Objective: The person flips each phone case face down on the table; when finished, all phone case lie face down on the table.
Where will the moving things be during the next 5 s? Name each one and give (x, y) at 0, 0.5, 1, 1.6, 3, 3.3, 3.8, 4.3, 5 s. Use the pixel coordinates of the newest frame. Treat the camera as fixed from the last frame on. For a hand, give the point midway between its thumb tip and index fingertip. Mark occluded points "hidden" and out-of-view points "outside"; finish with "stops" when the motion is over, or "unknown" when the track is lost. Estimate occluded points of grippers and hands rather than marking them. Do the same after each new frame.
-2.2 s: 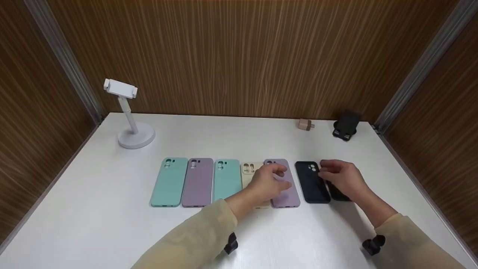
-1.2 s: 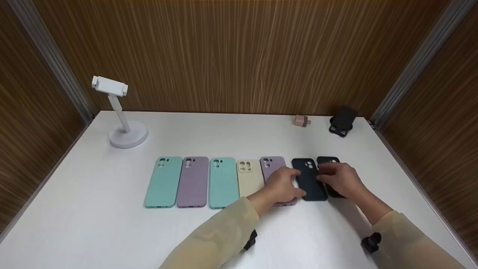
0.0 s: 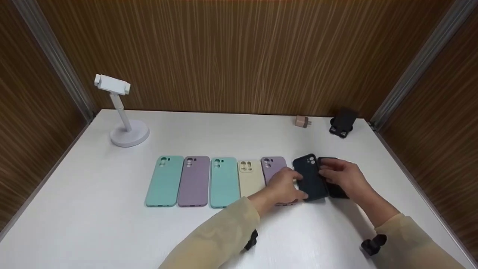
left hand: (307, 185) (319, 178) (320, 176) (317, 173) (311, 176) (309, 174) (307, 172) (305, 172) (303, 179)
right hand: (324, 164) (325, 163) (320, 164) (315, 165) (312, 166) (313, 166) (317, 163) (319, 164) (320, 167)

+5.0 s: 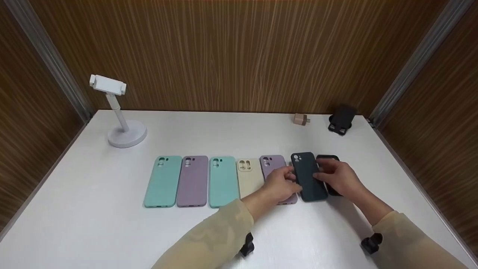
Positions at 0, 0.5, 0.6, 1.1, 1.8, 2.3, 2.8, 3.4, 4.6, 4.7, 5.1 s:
left hand: (302, 177) (301, 177) (301, 177) (302, 177) (320, 171) (339, 176) (336, 180) (335, 189) (340, 172) stops
right hand: (319, 165) (319, 166) (318, 166) (318, 166) (340, 157) (348, 164) (346, 166) (347, 166) (344, 161) (343, 160) (337, 159)

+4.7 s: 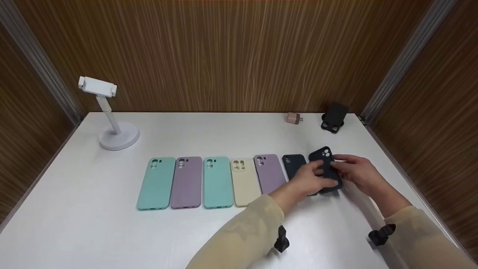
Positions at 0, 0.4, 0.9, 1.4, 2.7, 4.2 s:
left hand: (333, 169) (331, 168) (327, 167) (324, 166) stops
right hand: (335, 158) (329, 157) (326, 158) (325, 160) (334, 158) (335, 160)

